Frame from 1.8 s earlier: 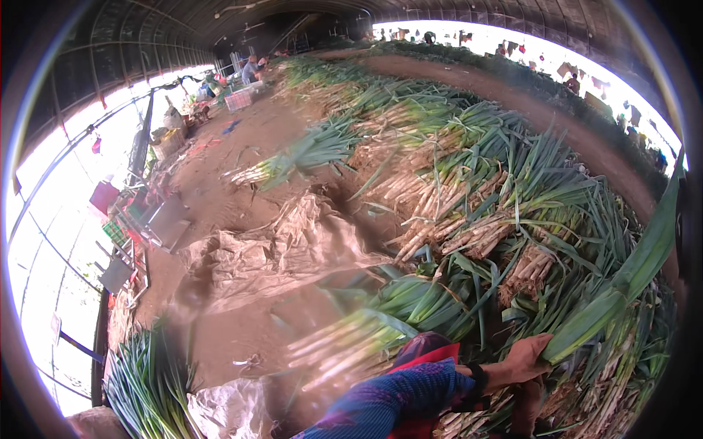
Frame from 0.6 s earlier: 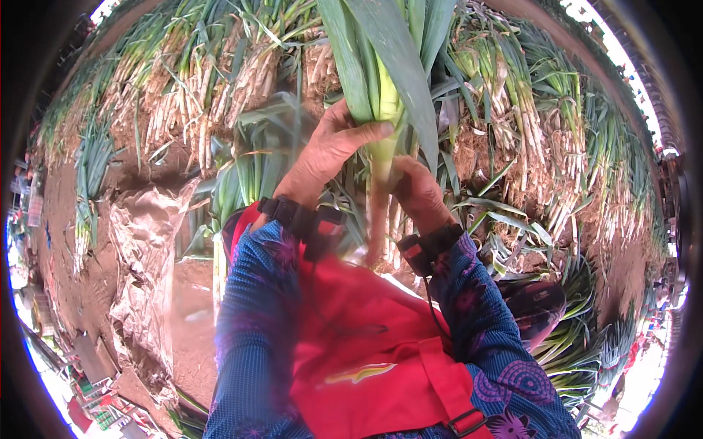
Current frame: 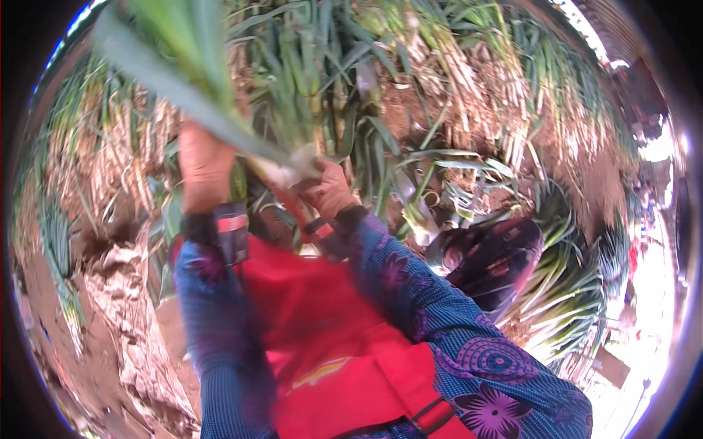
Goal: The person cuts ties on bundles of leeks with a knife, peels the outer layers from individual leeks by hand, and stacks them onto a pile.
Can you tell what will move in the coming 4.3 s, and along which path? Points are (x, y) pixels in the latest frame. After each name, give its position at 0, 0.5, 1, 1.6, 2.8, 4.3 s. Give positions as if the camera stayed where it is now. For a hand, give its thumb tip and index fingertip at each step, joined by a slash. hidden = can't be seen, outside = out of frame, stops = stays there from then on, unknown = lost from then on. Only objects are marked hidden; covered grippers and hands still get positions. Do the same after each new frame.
long leek with green leaves: (225, 121) (102, 190) (278, 92) (338, 78) (428, 55) (179, 112)
left hand: (194, 88)/(219, 77) (84, 175)/(93, 157) (220, 100)/(224, 89) (328, 86)/(301, 69) (413, 121)/(401, 115) (165, 93)/(179, 93)
right hand: (319, 160)/(311, 163) (477, 190)/(485, 179) (380, 174)/(364, 162) (376, 182)/(375, 164) (409, 154)/(402, 137) (499, 147)/(491, 155)

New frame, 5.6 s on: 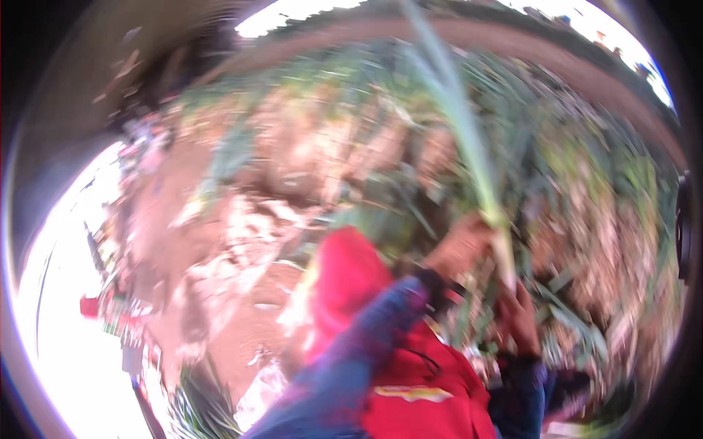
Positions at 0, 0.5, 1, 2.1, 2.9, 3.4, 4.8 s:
long leek with green leaves: (493, 214) (507, 203) (518, 212) (502, 202) (465, 196) (422, 187) (425, 180)
pale strip of leek skin: hidden hidden hidden (531, 288) (518, 296) (567, 308) hidden
left hand: (503, 233)/(508, 220) (510, 219)/(501, 210) (516, 233)/(514, 218) (532, 309)/(534, 296) (475, 182)/(471, 185) (412, 160)/(416, 169) (420, 143)/(419, 153)
right hand: (509, 291)/(506, 283) (510, 282)/(507, 278) (518, 286)/(523, 276) (513, 274)/(515, 264) (506, 278)/(495, 268) (604, 308)/(593, 309) (499, 297)/(499, 292)

